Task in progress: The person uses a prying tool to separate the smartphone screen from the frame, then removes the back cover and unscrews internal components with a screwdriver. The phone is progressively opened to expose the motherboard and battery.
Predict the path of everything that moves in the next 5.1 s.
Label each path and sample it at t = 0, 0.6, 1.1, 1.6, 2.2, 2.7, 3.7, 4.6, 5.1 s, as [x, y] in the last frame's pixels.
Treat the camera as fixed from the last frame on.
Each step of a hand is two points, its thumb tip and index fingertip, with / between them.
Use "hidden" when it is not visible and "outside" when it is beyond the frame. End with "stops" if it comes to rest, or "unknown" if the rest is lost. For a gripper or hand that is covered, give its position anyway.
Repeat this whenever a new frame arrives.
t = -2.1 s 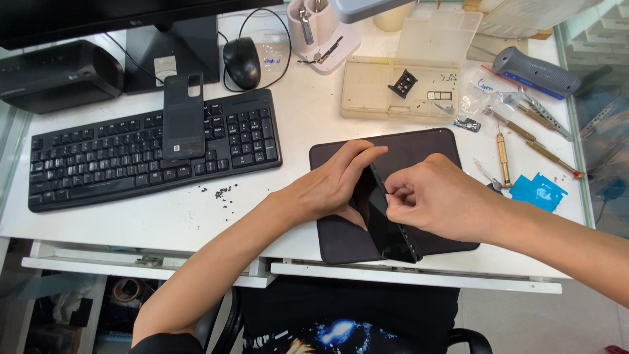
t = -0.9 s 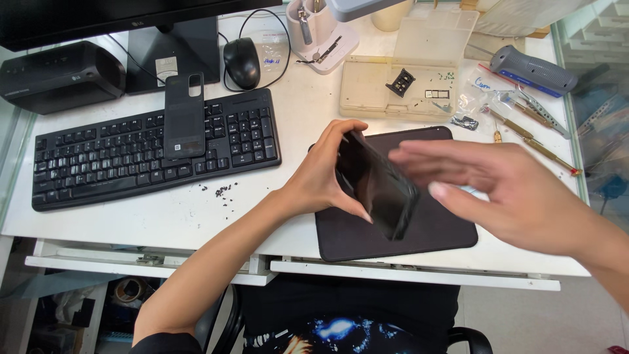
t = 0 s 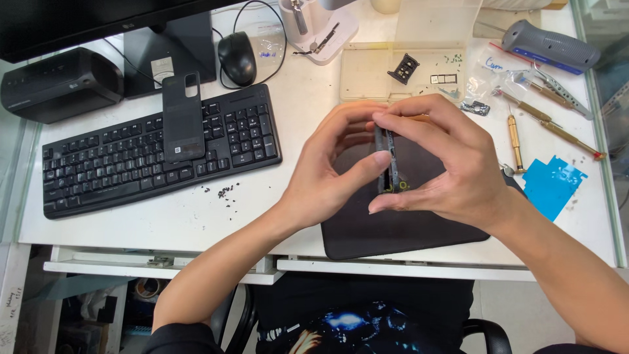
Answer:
black smartphone body: [382, 157] [381, 197] [387, 177] [381, 166] [377, 157] [379, 158] [380, 159] [395, 182] [400, 180]
black phone midframe: [392, 159] [389, 202] [391, 177] [389, 165] [393, 158] [397, 159] [400, 152] [403, 159] [407, 156]
left hand: [386, 160]/[382, 115] [356, 134]/[359, 128] [377, 203]/[394, 156] [380, 195]/[373, 123] [389, 201]/[363, 111] [387, 206]/[362, 115] [372, 202]/[376, 115] [361, 201]/[395, 149] [359, 203]/[396, 150]
right hand: [370, 210]/[380, 119] [371, 239]/[382, 183] [376, 249]/[371, 247] [395, 235]/[386, 220] [398, 154]/[400, 77] [402, 138]/[397, 89] [422, 150]/[398, 104] [446, 180]/[420, 149] [449, 173]/[423, 143]

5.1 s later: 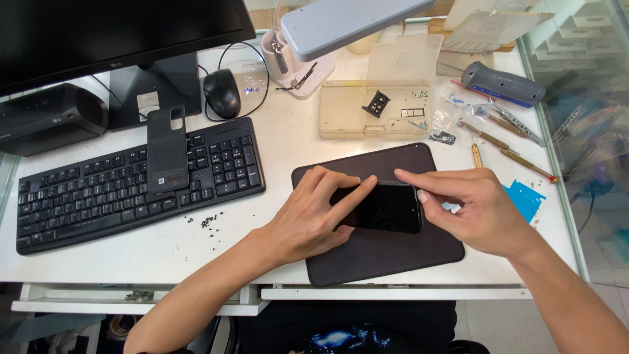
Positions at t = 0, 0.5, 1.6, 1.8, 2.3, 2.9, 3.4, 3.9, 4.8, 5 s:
black smartphone body: [378, 206] [378, 214] [347, 212] [341, 214] [342, 189] [345, 186] [355, 208] [365, 209] stops
black phone midframe: [383, 185] [383, 191] [350, 214] [344, 214] [346, 189] [357, 186] [360, 208] [368, 196] stops
left hand: [343, 230]/[373, 180] [342, 233]/[372, 185] [317, 246]/[362, 196] [306, 241]/[348, 205] [329, 226]/[354, 168] [337, 208]/[350, 154] [344, 229]/[352, 168] [344, 215]/[361, 182] [340, 221]/[362, 185] [338, 221]/[364, 187]
right hand: [422, 199]/[397, 173] [420, 207]/[395, 181] [386, 164]/[377, 188] [403, 125]/[377, 131] [326, 253]/[365, 174] [345, 235]/[358, 176] [372, 244]/[376, 174] [398, 230]/[397, 196] [406, 219]/[402, 195] [406, 223]/[397, 199]

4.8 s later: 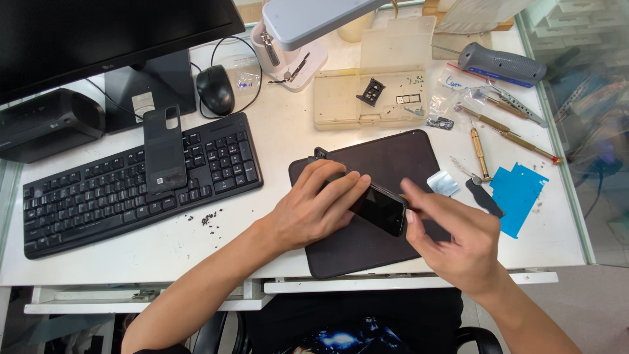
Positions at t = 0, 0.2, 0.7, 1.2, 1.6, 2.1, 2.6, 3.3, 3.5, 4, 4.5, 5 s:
black smartphone body: [369, 200] [370, 202] [354, 196] [347, 195] [348, 197] [354, 201] [359, 200] [377, 193] [377, 198] [376, 202] [354, 200] [362, 219]
black phone midframe: [371, 187] [374, 188] [357, 191] [352, 188] [353, 190] [358, 195] [362, 188] [394, 203] [392, 207] [382, 202] [356, 200] [364, 219]
left hand: [344, 215]/[364, 177] [342, 215]/[366, 178] [362, 210]/[376, 202] [344, 194]/[379, 201] [336, 190]/[380, 203] [346, 201]/[367, 188] [338, 201]/[362, 181] [371, 237]/[370, 166] [372, 235]/[372, 170] [369, 232]/[375, 173] [329, 175]/[379, 191] [350, 192]/[363, 188]
right hand: [410, 211]/[405, 186] [411, 214]/[401, 190] [416, 225]/[402, 207] [397, 221]/[375, 205] [403, 226]/[382, 214] [406, 235]/[375, 215] [403, 225]/[374, 183] [381, 227]/[385, 150] [390, 217]/[385, 151] [378, 222]/[383, 153] [397, 223]/[372, 131] [397, 238]/[366, 170]

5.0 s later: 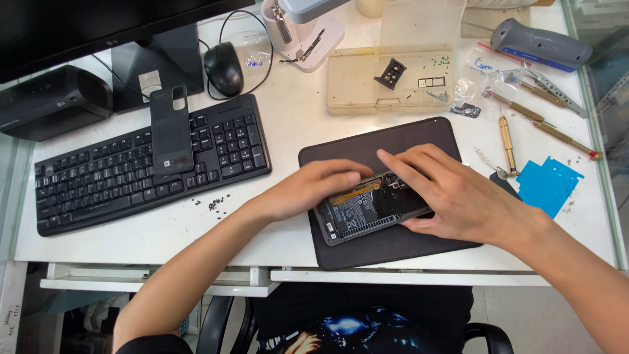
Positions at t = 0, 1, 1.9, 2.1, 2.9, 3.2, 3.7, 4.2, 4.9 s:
black phone midframe: [374, 206] [370, 205] [370, 205] [370, 205] [370, 205] [370, 205] [378, 202] [396, 206] [477, 218]
left hand: [361, 177]/[374, 172] [353, 236]/[355, 172] [354, 240]/[354, 173] [355, 241]/[355, 174] [354, 241]/[351, 170] [359, 240]/[359, 173] [372, 224]/[375, 168] [369, 203]/[365, 136] [371, 231]/[372, 171]
right hand: [408, 226]/[379, 154] [390, 190]/[385, 176] [404, 188]/[395, 181] [401, 189]/[399, 186] [399, 180]/[392, 165] [419, 210]/[404, 165] [421, 232]/[403, 158] [420, 224]/[419, 153] [430, 228]/[434, 168]

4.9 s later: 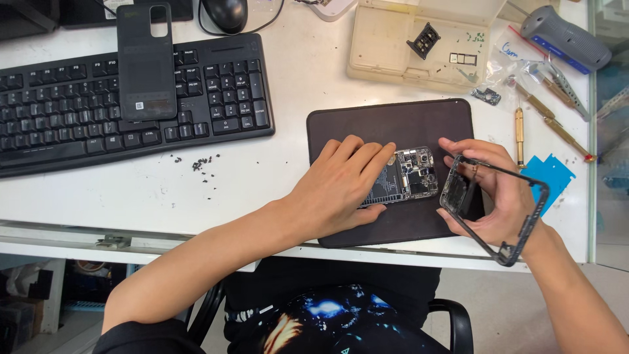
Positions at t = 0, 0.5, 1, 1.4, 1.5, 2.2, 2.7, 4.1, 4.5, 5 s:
black phone midframe: [491, 206] [564, 230] [579, 299] [588, 318] [588, 319] [563, 313] [537, 221] [541, 236] [544, 231] [326, 53]
left hand: [375, 210]/[388, 144] [374, 210]/[395, 146] [376, 208]/[405, 149] [396, 218]/[413, 162] [411, 268]/[423, 253] [421, 288]/[443, 274] [432, 253]/[451, 246] [378, 221]/[383, 195] [377, 217]/[392, 156] [372, 215]/[376, 148]
right hand: [438, 211]/[463, 150] [472, 231]/[510, 166] [462, 273]/[529, 215] [465, 297]/[552, 253] [466, 297]/[551, 256] [446, 282]/[488, 233] [443, 264]/[464, 190] [475, 303]/[436, 208] [468, 293]/[440, 199] [357, 116]/[378, 50]

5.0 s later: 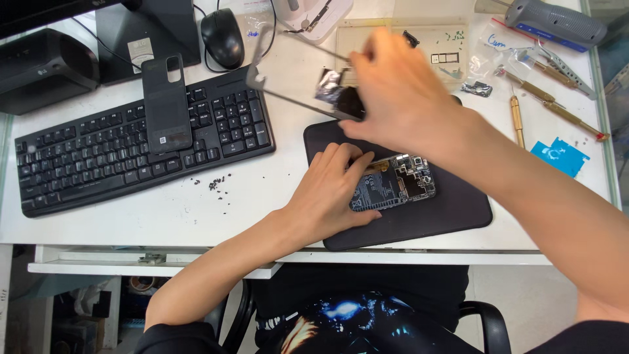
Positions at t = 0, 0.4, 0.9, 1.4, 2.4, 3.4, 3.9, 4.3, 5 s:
black smartphone body: [383, 184] [389, 188] [375, 142] [364, 157] [370, 165] [374, 172] stops
black phone midframe: [310, 77] [297, 91] [290, 89] stops
left hand: [373, 218]/[369, 155] [374, 219]/[374, 158] [370, 166]/[356, 132] [318, 126]/[380, 127] [337, 141]/[384, 142] [343, 145]/[387, 150] [344, 143]/[387, 151] [340, 139]/[388, 149] [347, 139]/[392, 152]
right hand: [348, 127]/[359, 68] [328, 120]/[314, 56] [400, 144]/[388, 130] [402, 151]/[405, 128] [397, 153]/[394, 142] [397, 160]/[401, 149] [400, 160]/[396, 148] [398, 159]/[398, 151] [401, 160]/[405, 153]

